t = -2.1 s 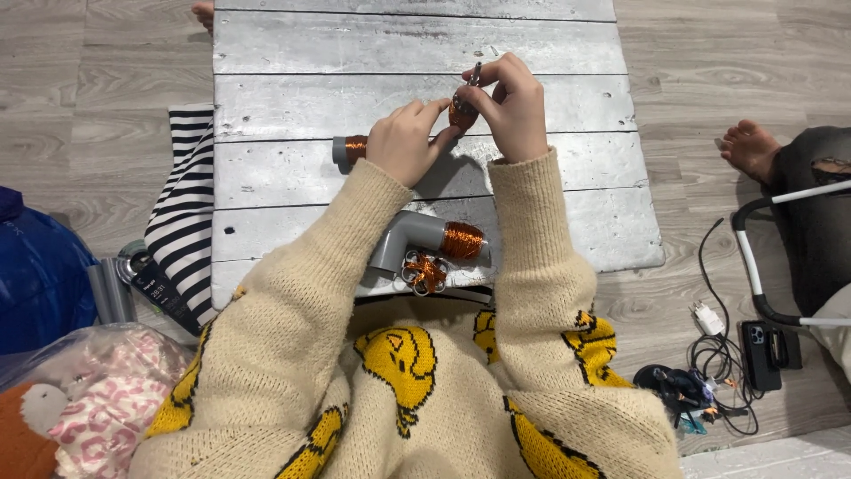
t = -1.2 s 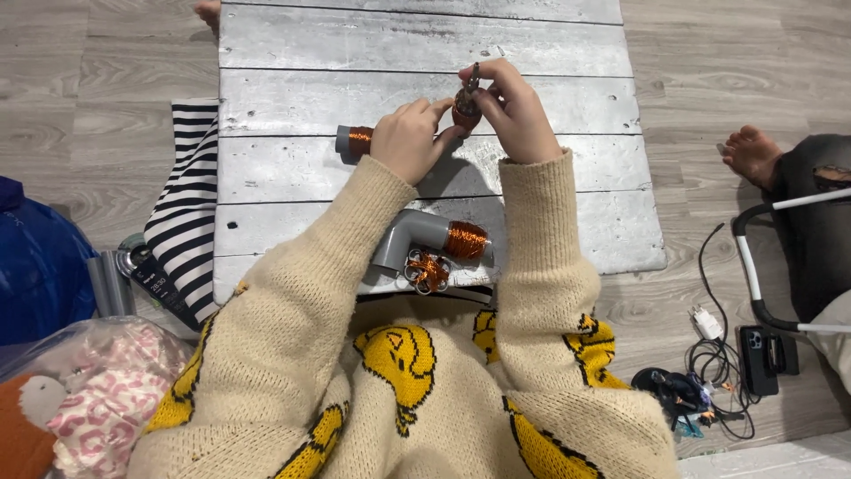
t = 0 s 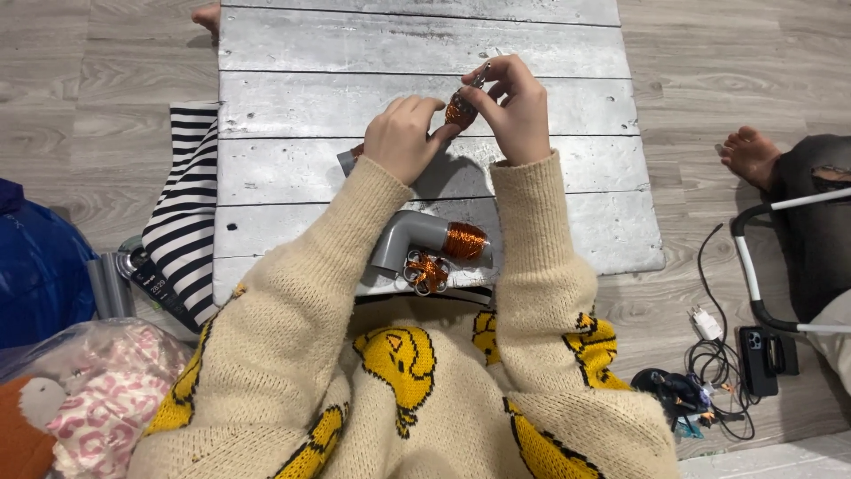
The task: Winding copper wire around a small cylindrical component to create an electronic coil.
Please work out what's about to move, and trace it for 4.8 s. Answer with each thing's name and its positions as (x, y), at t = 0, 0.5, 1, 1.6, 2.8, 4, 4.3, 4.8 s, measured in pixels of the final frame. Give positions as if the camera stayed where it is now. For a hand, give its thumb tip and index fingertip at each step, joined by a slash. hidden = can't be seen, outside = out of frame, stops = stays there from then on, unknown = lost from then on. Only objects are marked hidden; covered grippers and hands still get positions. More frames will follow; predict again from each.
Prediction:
left hand: (451, 126)/(438, 104) (439, 119)/(435, 108) (430, 113)/(429, 114) (455, 127)/(448, 106) stops
right hand: (465, 90)/(478, 74) (470, 88)/(474, 75) (470, 87)/(478, 80) (471, 92)/(471, 70) (461, 94)/(484, 95) (467, 95)/(466, 79) (469, 95)/(482, 91) (458, 98)/(476, 91)

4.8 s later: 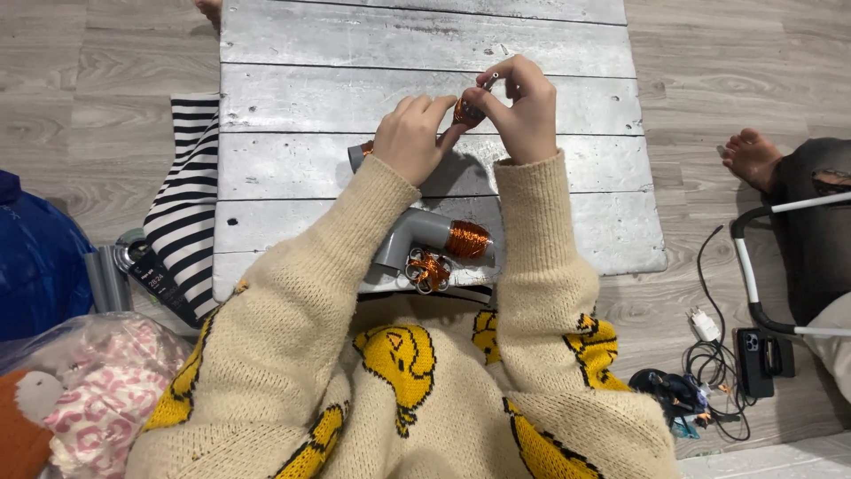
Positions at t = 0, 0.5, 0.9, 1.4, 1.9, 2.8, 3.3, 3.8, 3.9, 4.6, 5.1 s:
short straight gray pipe spool with copper wire: (363, 154) (362, 154) (364, 148) (363, 155) (363, 151) (367, 146) (369, 146) (374, 145) (364, 148) (370, 146) (375, 136)
right hand: (465, 92)/(483, 84) (480, 91)/(470, 74) (476, 88)/(484, 77) (483, 81)/(491, 81) (467, 87)/(473, 74) (473, 84)/(494, 82) (478, 87)/(485, 83) (475, 89)/(481, 68) (476, 92)/(474, 65) (473, 95)/(478, 73) (476, 87)/(484, 79)

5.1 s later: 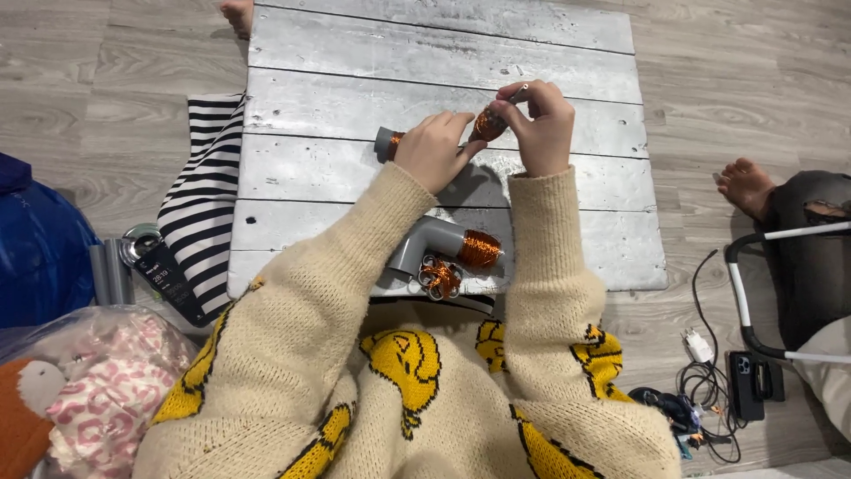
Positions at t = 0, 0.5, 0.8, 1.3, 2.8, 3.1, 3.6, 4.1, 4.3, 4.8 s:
short straight gray pipe spool with copper wire: (394, 145) (385, 156) (387, 158) (386, 160) (381, 169) (380, 169) (380, 157) (413, 171) (412, 172) (429, 172)
left hand: (478, 142)/(470, 116) (473, 135)/(465, 117) (473, 138)/(467, 116) (477, 141)/(468, 115) (473, 141)/(465, 115) (473, 138)/(468, 114) (463, 142)/(455, 125) (455, 126)/(451, 129) (453, 124)/(451, 125) (445, 116)/(444, 117)

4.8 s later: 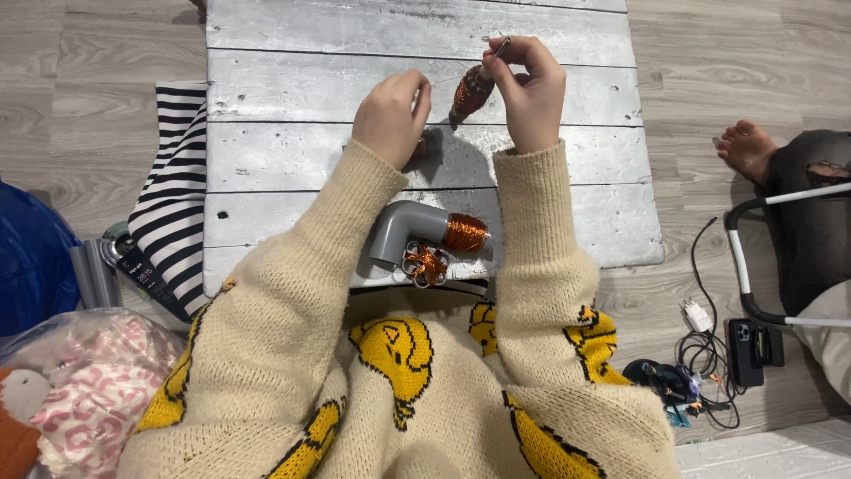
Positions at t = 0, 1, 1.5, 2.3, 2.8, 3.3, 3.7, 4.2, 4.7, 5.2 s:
short straight gray pipe spool with copper wire: (410, 148) hidden hidden (345, 162) (344, 159) (342, 158) (342, 158) (348, 157) (346, 166) (344, 167)
left hand: (423, 85)/(422, 87) (412, 81)/(415, 86) (449, 110)/(450, 113) (445, 117)/(452, 89) (442, 107)/(448, 93) (449, 110)/(445, 87) (443, 103)/(440, 80) (438, 107)/(438, 86) stops
right hand: (484, 59)/(493, 47) (484, 61)/(493, 49) (480, 56)/(506, 56) (469, 72)/(478, 61) (482, 60)/(487, 51) (453, 78)/(472, 72) (470, 78)/(464, 61) (482, 61)/(487, 37) (484, 57)/(493, 63) (469, 65)/(492, 71)

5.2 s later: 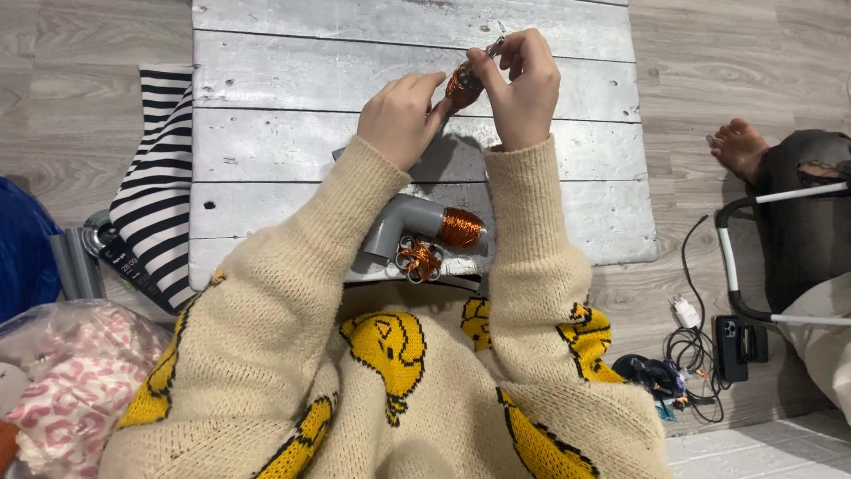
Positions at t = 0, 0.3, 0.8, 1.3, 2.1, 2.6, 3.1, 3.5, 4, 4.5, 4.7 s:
short straight gray pipe spool with copper wire: (339, 154) (340, 155) (340, 151) (344, 151) (345, 149) (346, 145) (348, 144) (348, 140) hidden hidden hidden
right hand: (471, 49)/(495, 56) (464, 58)/(482, 53) (476, 62)/(473, 42) (461, 55)/(487, 60) (473, 63)/(474, 49) (454, 64)/(480, 63) (476, 60)/(477, 46) (471, 47)/(486, 45) (469, 65)/(473, 34) (459, 61)/(471, 46) (470, 61)/(469, 32)

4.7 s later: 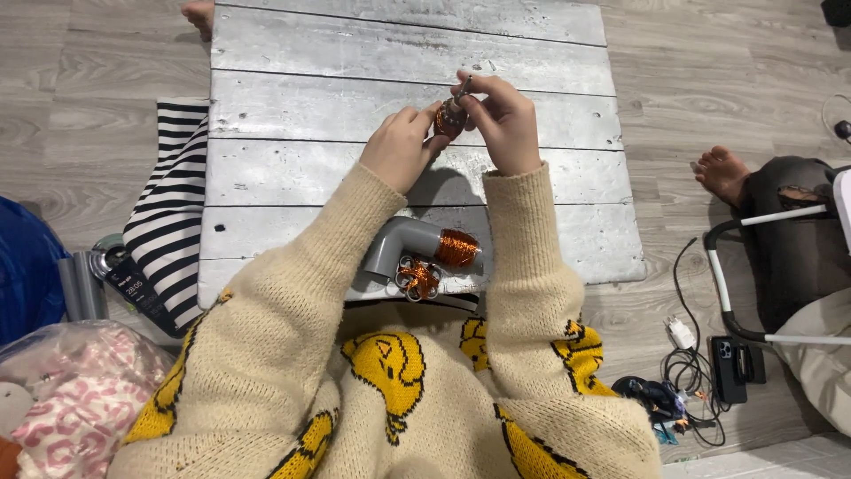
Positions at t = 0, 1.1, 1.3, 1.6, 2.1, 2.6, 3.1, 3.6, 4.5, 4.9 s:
small spindle-shaped copper wire coil on a metal rod: (449, 118) (454, 120) (460, 118) (451, 117) (449, 116) (465, 111) stops
short straight gray pipe spool with copper wire: hidden hidden hidden (353, 166) (352, 162) (382, 158) hidden hidden hidden hidden
left hand: (441, 138)/(437, 102) (443, 136)/(439, 111) (439, 133)/(436, 111) (445, 139)/(437, 108) (440, 137)/(431, 107) (421, 126)/(413, 126) (423, 119)/(418, 120) (449, 137)/(444, 114) (444, 131)/(441, 106) (436, 127)/(432, 114)
right hand: (461, 101)/(459, 77) (460, 108)/(463, 77) (466, 101)/(470, 87) (459, 94)/(475, 88) (461, 100)/(466, 81) (473, 90)/(481, 74) (469, 93)/(479, 70) (468, 87)/(487, 83) (473, 98)/(475, 80) (478, 87)/(485, 80)

